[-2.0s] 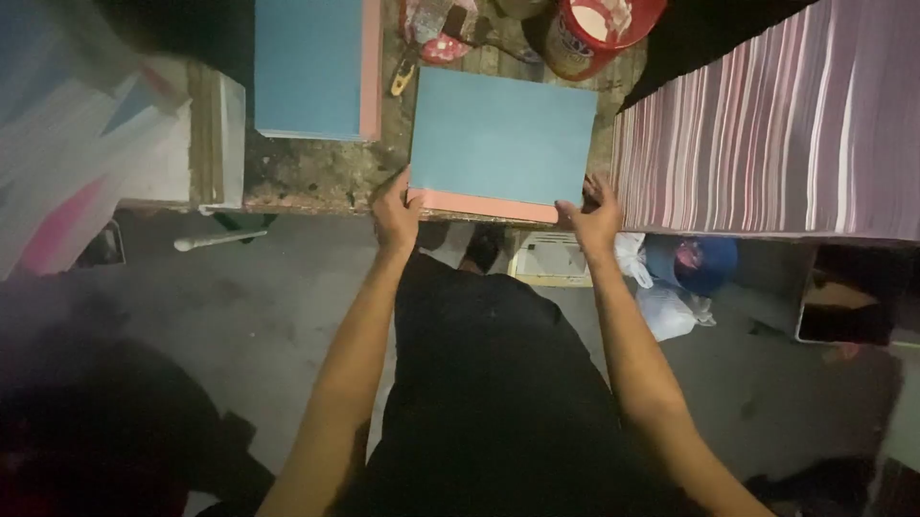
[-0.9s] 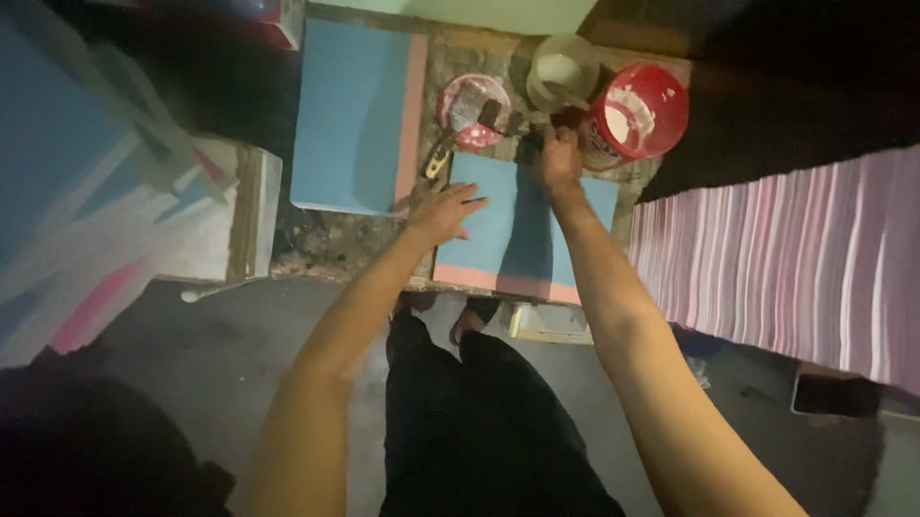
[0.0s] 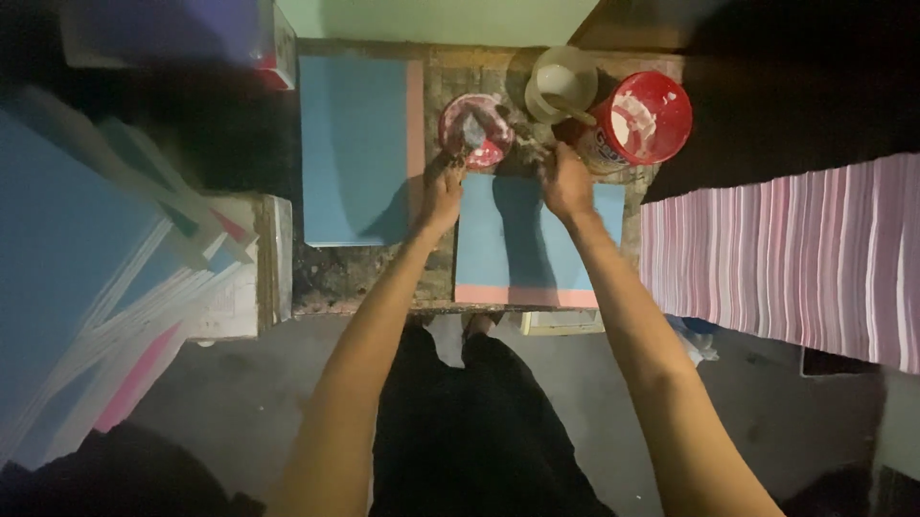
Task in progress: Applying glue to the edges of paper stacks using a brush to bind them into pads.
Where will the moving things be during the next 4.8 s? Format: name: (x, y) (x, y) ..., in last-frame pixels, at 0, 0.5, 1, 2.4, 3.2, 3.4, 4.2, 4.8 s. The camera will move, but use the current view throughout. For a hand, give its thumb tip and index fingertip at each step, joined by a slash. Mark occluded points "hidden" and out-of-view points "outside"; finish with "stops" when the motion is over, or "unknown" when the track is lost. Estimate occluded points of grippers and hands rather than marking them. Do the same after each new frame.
dark-handled glue brush: (526, 141) (499, 128) (515, 123) (479, 107) (495, 98) (484, 108) (482, 98) (475, 99)
left hand: (456, 178)/(458, 183) (450, 179)/(454, 175) (453, 178)/(454, 171) (443, 175)/(449, 183) stops
right hand: (542, 165)/(548, 150) (516, 136)/(513, 141) (529, 137)/(543, 98) (501, 108)/(506, 111) (525, 103)/(524, 107) (504, 115)/(508, 109) (483, 96)/(514, 84) (470, 112)/(504, 93)

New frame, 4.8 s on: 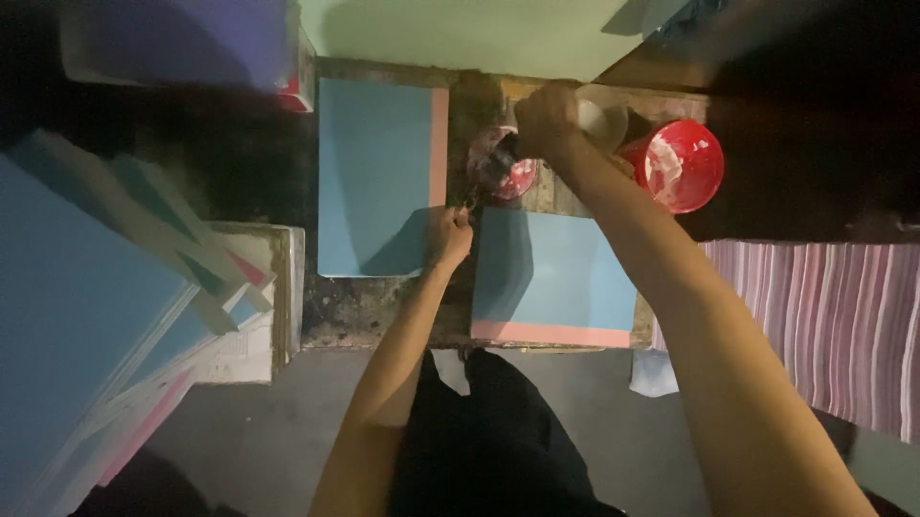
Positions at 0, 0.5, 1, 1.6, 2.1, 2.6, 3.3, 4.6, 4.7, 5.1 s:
dark-handled glue brush: (516, 144) (530, 147) (519, 152) (522, 174) (535, 178) (515, 171) (505, 154) (610, 252) (612, 267) (542, 362)
yellow-handled scraper: (469, 201) (473, 205) (470, 201) (475, 209) (479, 208) (476, 215) (474, 209) (485, 233) stops
left hand: (464, 211)/(465, 216) (462, 220)/(470, 221) (464, 211)/(469, 217) (467, 224)/(463, 224) (472, 216)/(469, 221) (465, 217)/(471, 239) (469, 213)/(475, 232) (507, 254)/(510, 222) (497, 286)/(513, 254) (478, 305)/(522, 269)
right hand: (504, 151)/(541, 133) (527, 127)/(552, 126) (515, 161)/(535, 140) (533, 172)/(551, 173) (541, 180)/(554, 186) (520, 170)/(539, 168) (490, 160)/(533, 145) (622, 259)/(595, 265) (618, 288)/(598, 282) (547, 374)/(553, 377)

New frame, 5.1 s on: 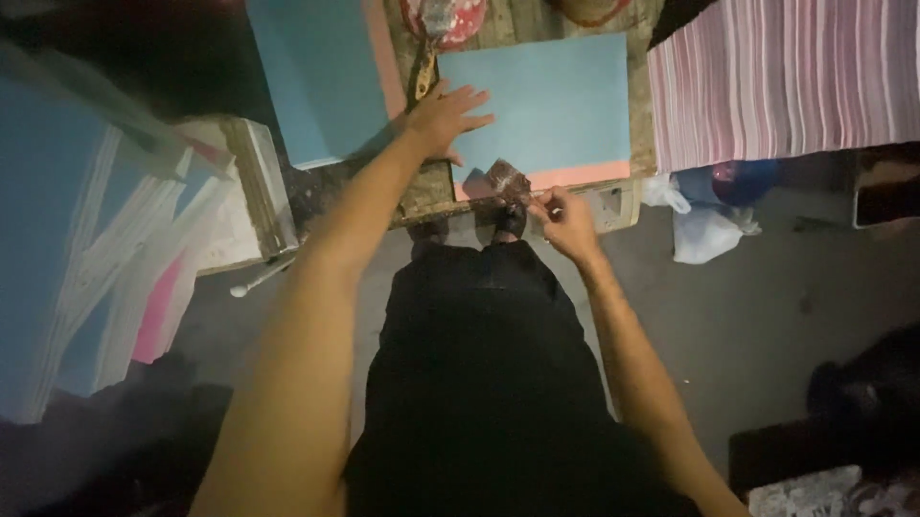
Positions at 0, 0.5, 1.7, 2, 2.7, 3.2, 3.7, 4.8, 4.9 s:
dark-handled glue brush: (523, 195) (494, 189) (485, 180) (550, 175) (575, 182) (607, 179) (605, 176) (593, 182) (622, 175)
left hand: (458, 167)/(494, 116) (457, 160)/(492, 115) (452, 156)/(493, 116) (453, 159)/(493, 118) (453, 158)/(508, 106) (453, 158)/(513, 104) (451, 158)/(516, 105) stops
right hand: (530, 206)/(538, 209) (506, 192)/(511, 181) (499, 182)/(506, 178) (560, 182)/(569, 172) (585, 194)/(591, 187) (619, 199)/(622, 189) (613, 186)/(622, 188) (602, 193)/(606, 192) (632, 185)/(638, 182)

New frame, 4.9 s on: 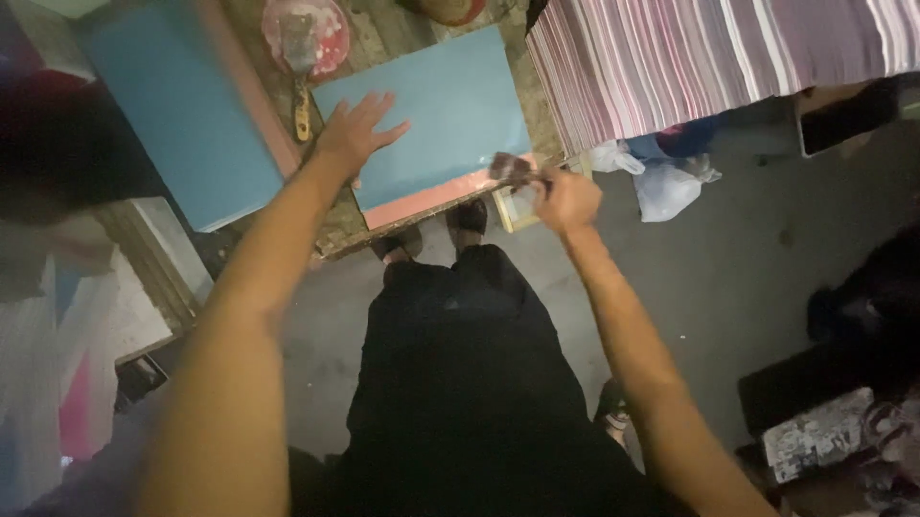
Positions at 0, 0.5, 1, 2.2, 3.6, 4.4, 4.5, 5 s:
dark-handled glue brush: (523, 174) (524, 164) (534, 152) (531, 143) (470, 176) (406, 212) (386, 212) (386, 213)
left hand: (356, 188)/(408, 123) (351, 187)/(409, 121) (354, 190)/(407, 122) (353, 193)/(405, 121) (355, 190)/(388, 120) (356, 189)/(375, 115) stops
right hand: (534, 182)/(541, 176) (543, 176)/(546, 170) (548, 149)/(552, 148) (547, 148)/(550, 150) (487, 190)/(475, 178) (429, 226)/(428, 221) (401, 229)/(403, 222) (402, 243)/(409, 224)

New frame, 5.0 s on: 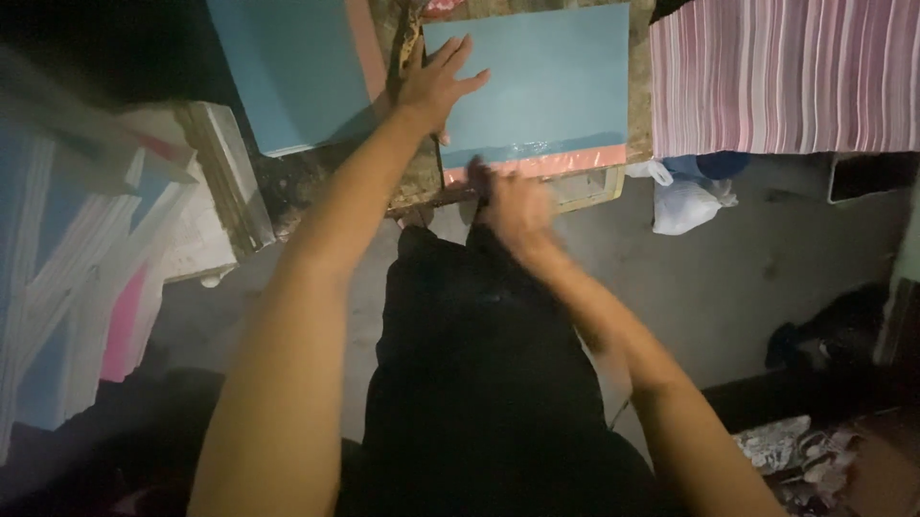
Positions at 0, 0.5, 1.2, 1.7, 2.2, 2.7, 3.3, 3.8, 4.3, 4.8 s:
dark-handled glue brush: (480, 177) (478, 185) (478, 182) (568, 165) (674, 164) (481, 181) outside outside outside outside
left hand: (443, 144)/(487, 71) (442, 146)/(486, 71) (443, 141)/(487, 71) (443, 139)/(487, 71) (446, 140)/(490, 72) (442, 144)/(484, 74) (477, 185)/(482, 118) (507, 186)/(519, 123) (509, 178)/(525, 129) (529, 171)/(520, 129)
right hand: (490, 211)/(501, 193) (496, 189)/(504, 186) (493, 195)/(494, 185) (584, 182)/(584, 174) (674, 187)/(684, 182) (491, 188)/(496, 176) outside (557, 103)/(557, 88) (590, 180)/(592, 159) (554, 157)/(557, 152)

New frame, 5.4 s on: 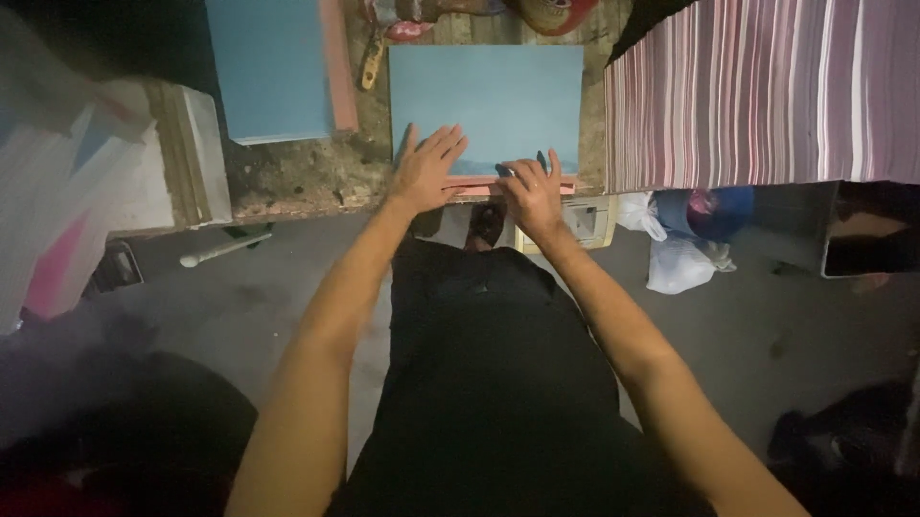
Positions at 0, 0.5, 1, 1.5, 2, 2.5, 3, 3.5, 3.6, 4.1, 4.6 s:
left hand: (466, 190)/(467, 139) (442, 184)/(466, 143) (427, 187)/(439, 137) (410, 184)/(380, 147) (396, 187)/(383, 146) (477, 192)/(486, 146) (487, 174)/(489, 146) (489, 165)/(483, 143) (493, 168)/(485, 141) (501, 175)/(488, 144) (497, 178)/(488, 144)
right hand: (498, 182)/(500, 183) (505, 182)/(503, 172) (562, 184)/(561, 178) (531, 187)/(526, 170) (551, 180)/(548, 175) (549, 178)/(555, 173) (503, 174)/(506, 169) (500, 168)/(502, 165) stops

